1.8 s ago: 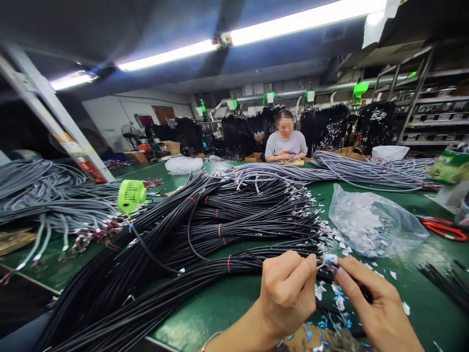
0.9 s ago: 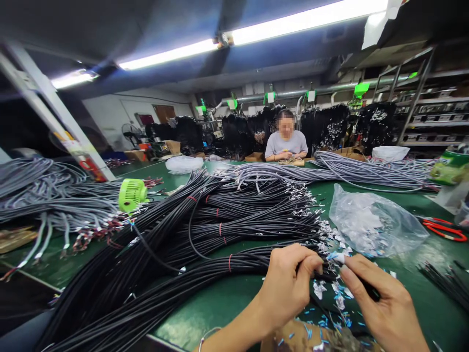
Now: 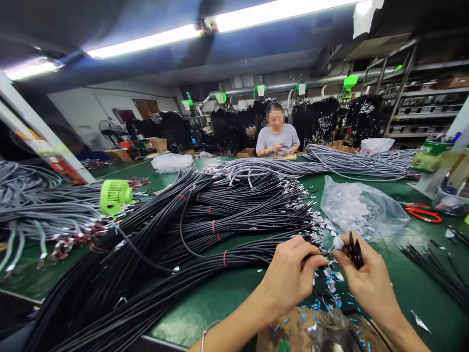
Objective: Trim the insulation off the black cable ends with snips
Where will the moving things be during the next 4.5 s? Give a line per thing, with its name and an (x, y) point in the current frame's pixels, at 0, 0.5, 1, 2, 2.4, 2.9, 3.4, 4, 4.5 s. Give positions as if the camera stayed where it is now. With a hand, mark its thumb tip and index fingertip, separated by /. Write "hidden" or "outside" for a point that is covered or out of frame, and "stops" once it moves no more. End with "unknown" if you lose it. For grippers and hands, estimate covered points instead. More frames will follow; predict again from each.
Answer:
black snips: (355, 252) (354, 245) (388, 239) (357, 264) (353, 268) (357, 264) (347, 270) (357, 273) (361, 279)
black cable: (325, 255) (324, 254) (301, 257) (320, 249) (320, 249) (322, 252) (321, 256) (320, 256) (317, 257)
left hand: (322, 256)/(324, 263) (322, 254)/(324, 260) (319, 253)/(321, 269) (320, 251)/(315, 266) (322, 250)/(317, 261) (332, 259)/(325, 272) (331, 258)/(317, 267) (325, 259)/(315, 268) (310, 250)/(313, 266)
right hand: (334, 247)/(340, 253) (329, 251)/(332, 255) (366, 232)/(369, 247) (329, 253)/(331, 259) (328, 256)/(327, 257) (331, 253)/(331, 255) (332, 265)/(330, 261) (329, 262)/(330, 263) (334, 263)/(334, 260)

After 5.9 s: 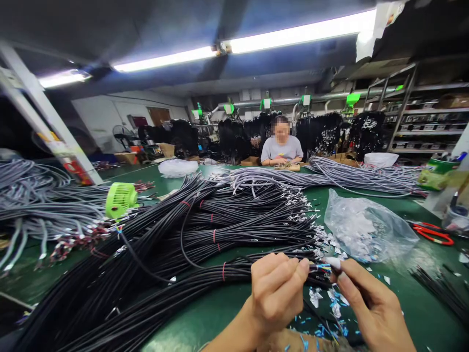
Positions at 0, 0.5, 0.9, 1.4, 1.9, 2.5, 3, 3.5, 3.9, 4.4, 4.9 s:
black snips: (361, 291) (361, 297) (358, 295) (366, 299) (370, 290) (371, 292) (359, 269) (383, 265) (374, 286) (356, 289) (372, 292)
black cable: (313, 267) (315, 268) (315, 268) (319, 266) (323, 267) (324, 274) (326, 275) (325, 272) stops
left hand: (302, 267)/(311, 269) (306, 271)/(314, 270) (307, 277)/(315, 271) (312, 270)/(320, 276) (320, 271)/(324, 280) (323, 277)/(325, 285) (324, 273)/(326, 281) (322, 268)/(325, 298) (322, 268)/(326, 292) stops
right hand: (336, 281)/(325, 263) (333, 280)/(322, 273) (331, 280)/(322, 270) (337, 281)/(329, 268) (338, 278)/(338, 271) (336, 279)/(340, 284) (333, 268)/(338, 269) (363, 254)/(361, 265) (341, 270)/(342, 280) (332, 275)/(333, 287) (338, 275)/(339, 258)

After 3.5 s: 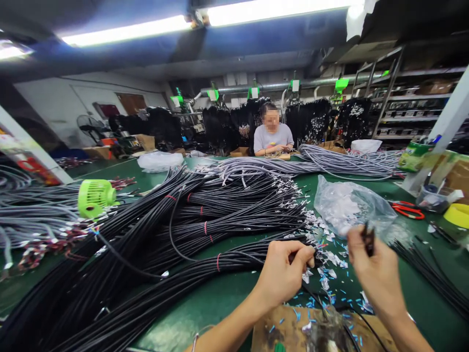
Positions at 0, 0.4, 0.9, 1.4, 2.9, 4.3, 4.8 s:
black snips: (368, 240) (360, 259) (343, 263) (358, 265) (363, 248) (364, 264) (361, 262)
black cable: hidden hidden hidden hidden (312, 239) (312, 252) (322, 255)
left hand: (313, 248)/(315, 274) (313, 248)/(317, 269) (312, 247)/(316, 267) (313, 249)/(316, 266) (306, 241)/(311, 238) (313, 254)/(319, 255) (312, 261)/(324, 254)
right hand: (350, 232)/(349, 242) (330, 248)/(331, 257) (322, 254)/(323, 264) (328, 252)/(328, 238) (338, 233)/(340, 228) (333, 252)/(339, 265) (332, 254)/(333, 262)

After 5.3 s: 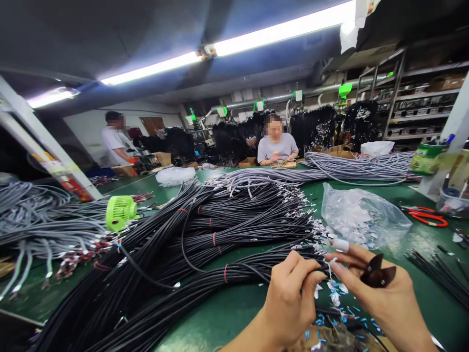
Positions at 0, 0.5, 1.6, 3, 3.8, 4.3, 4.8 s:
black snips: (377, 274) (378, 277) (345, 274) (363, 295) (356, 281) (376, 258) (368, 282)
black cable: (320, 266) (319, 264) (305, 255) (316, 265) (319, 286) (322, 267) (319, 263)
left hand: (315, 270)/(324, 275) (313, 265)/(321, 282) (303, 257)/(308, 263) (311, 269)/(315, 277) (321, 282)/(313, 294) (316, 266)/(318, 273) (312, 261)/(317, 282)
right hand: (333, 264)/(335, 245) (332, 263)/(330, 250) (327, 262)/(321, 245) (355, 288)/(323, 263) (326, 283)/(317, 257) (341, 249)/(347, 237) (334, 268)/(333, 248)

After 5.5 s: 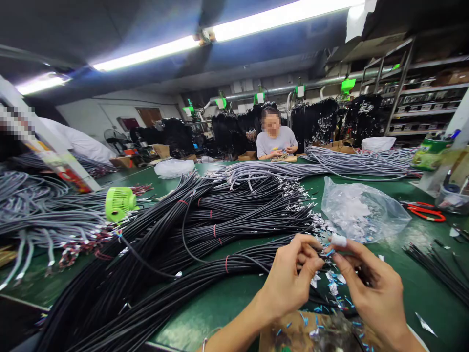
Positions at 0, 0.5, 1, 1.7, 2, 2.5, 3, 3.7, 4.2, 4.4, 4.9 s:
black snips: (363, 275) (362, 264) (352, 278) (355, 278) (356, 279) (355, 278) (365, 271) (349, 265) (357, 254) (353, 259) (363, 260)
black cable: (320, 253) (318, 253) (313, 260) (311, 257) (310, 258) (314, 255) (322, 262) (323, 260) (325, 261) (322, 259) (320, 254)
left hand: (322, 258)/(324, 253) (307, 265)/(327, 275) (309, 268)/(327, 277) (306, 256)/(312, 260) (306, 257)/(313, 261) (311, 259)/(318, 265) (323, 267)/(323, 272) (317, 258)/(324, 280) (320, 259)/(326, 265) (321, 258)/(326, 267) (317, 255)/(322, 271)
right hand: (335, 258)/(331, 242) (333, 248)/(327, 237) (330, 266)/(314, 254) (330, 266)/(317, 250) (330, 265)/(316, 252) (332, 268)/(323, 256) (331, 261)/(338, 266) (331, 258)/(338, 268) (328, 254)/(332, 262) (328, 258)/(329, 262) (332, 251)/(331, 255)

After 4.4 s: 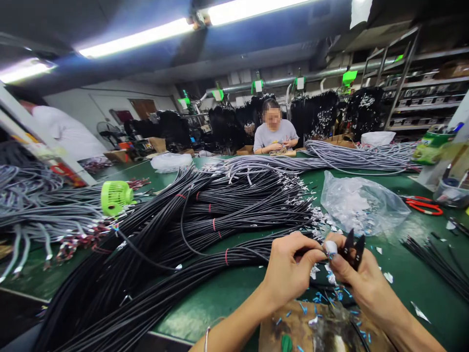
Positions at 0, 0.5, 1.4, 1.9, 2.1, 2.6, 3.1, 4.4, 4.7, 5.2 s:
black snips: (353, 251) (364, 252) (361, 261) (364, 260) (361, 259) (357, 248) (353, 263) (357, 270) (363, 265) (355, 270)
left hand: (321, 251)/(326, 260) (318, 248)/(322, 263) (321, 252)/(320, 260) (315, 245)/(318, 258) (317, 249)/(321, 272) (322, 257)/(324, 261) (312, 248)/(317, 264) (309, 256)/(324, 247) (307, 252)/(318, 250) (310, 255)/(320, 249)
right hand: (328, 251)/(328, 255) (332, 244)/(331, 248) (333, 249)/(330, 247) (335, 248)/(337, 254) (333, 250)/(331, 254) (327, 245)/(322, 247) (331, 256)/(319, 243) (332, 259)/(319, 247) (339, 252)/(328, 242) (330, 259)/(317, 249)

